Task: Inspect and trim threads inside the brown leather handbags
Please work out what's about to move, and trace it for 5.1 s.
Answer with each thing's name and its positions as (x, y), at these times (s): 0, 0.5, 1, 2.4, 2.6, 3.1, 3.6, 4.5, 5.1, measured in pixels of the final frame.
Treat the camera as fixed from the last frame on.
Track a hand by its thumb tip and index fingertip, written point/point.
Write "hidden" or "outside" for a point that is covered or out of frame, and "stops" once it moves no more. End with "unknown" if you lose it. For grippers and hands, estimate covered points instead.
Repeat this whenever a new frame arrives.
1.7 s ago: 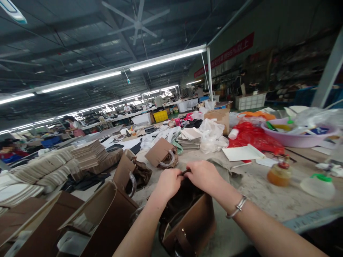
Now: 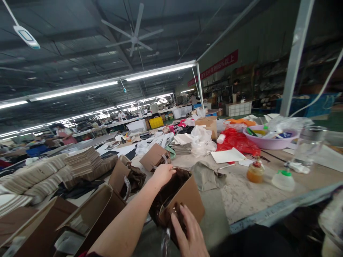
brown leather handbag: (178, 201) (179, 200) (185, 213) (184, 209) (184, 210) (183, 211) (184, 210) (183, 207) (185, 203)
left hand: (175, 171)/(174, 173) (175, 170)/(174, 174) (160, 189)/(153, 198) (185, 177)/(181, 178) (185, 177)/(181, 178) (185, 176)/(180, 177) (185, 174)/(181, 176) (178, 170)/(174, 172) (177, 182)/(175, 157)
right hand: (179, 234)/(171, 218) (185, 238)/(175, 203) (221, 188)/(204, 174) (198, 183)/(198, 182) (193, 184)/(194, 176) (192, 179)/(193, 184) (188, 177)/(192, 181) (188, 177)/(195, 185) (182, 172)/(187, 175)

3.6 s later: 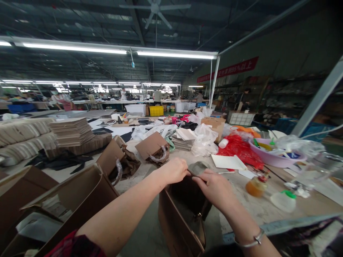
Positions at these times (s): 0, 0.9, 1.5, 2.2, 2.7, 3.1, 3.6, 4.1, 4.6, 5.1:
brown leather handbag: (183, 214) (183, 210) (187, 207) (195, 216) (195, 213) stops
left hand: (190, 173)/(184, 174) (182, 167)/(178, 168) (181, 181)/(184, 152) (188, 175)/(190, 172) (188, 170)/(187, 172) (188, 169)/(187, 170) (188, 174)/(188, 163) (187, 173)/(189, 170) (189, 168)/(189, 171) (187, 167)/(187, 170)
right hand: (195, 178)/(197, 183) (194, 178)/(200, 188) (188, 171)/(192, 175) (206, 186)/(210, 193) (198, 192)/(209, 189) (194, 175)/(198, 176) (196, 171)/(199, 175) stops

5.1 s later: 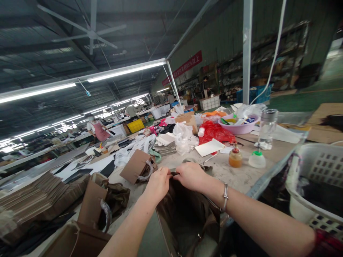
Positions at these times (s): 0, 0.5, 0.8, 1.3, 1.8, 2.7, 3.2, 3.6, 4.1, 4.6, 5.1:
left hand: (168, 175)/(169, 177) (168, 174)/(169, 177) (170, 178)/(170, 171) (171, 179)/(170, 178) (170, 176)/(169, 179) (158, 190)/(160, 180) (164, 182)/(164, 183) stops

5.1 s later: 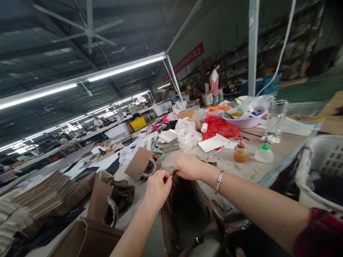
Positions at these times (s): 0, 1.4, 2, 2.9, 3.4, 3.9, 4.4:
brown leather handbag: (191, 216) (189, 219) (186, 222) (185, 225) (186, 221) (189, 220) (187, 216)
left hand: (168, 177)/(169, 180) (169, 179)/(169, 183) (167, 187)/(165, 181) (164, 188)/(157, 187) (162, 182)/(160, 189) (162, 180)/(159, 186) (168, 180)/(168, 175)
right hand: (177, 174)/(178, 173) (177, 173)/(176, 174) (172, 177)/(172, 176) (171, 177)/(173, 177) (176, 172)/(171, 163) (179, 173)/(180, 174) (186, 169)/(192, 173)

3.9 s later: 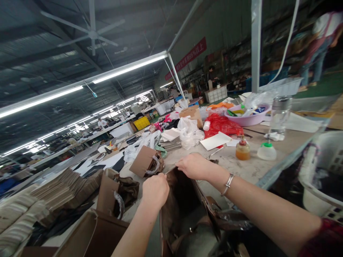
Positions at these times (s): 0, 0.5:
left hand: (164, 176)/(161, 182) (169, 176)/(170, 171)
right hand: (180, 169)/(181, 171) (186, 166)/(192, 170)

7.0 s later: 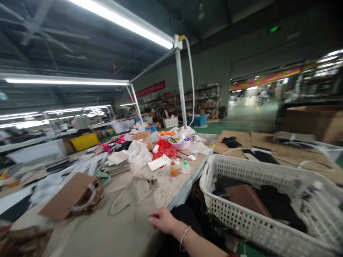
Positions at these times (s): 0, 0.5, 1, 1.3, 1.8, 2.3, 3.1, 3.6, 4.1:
brown leather handbag: hidden hidden (134, 183) (113, 189) (124, 207) (100, 217) (98, 217) (105, 218) (108, 214)

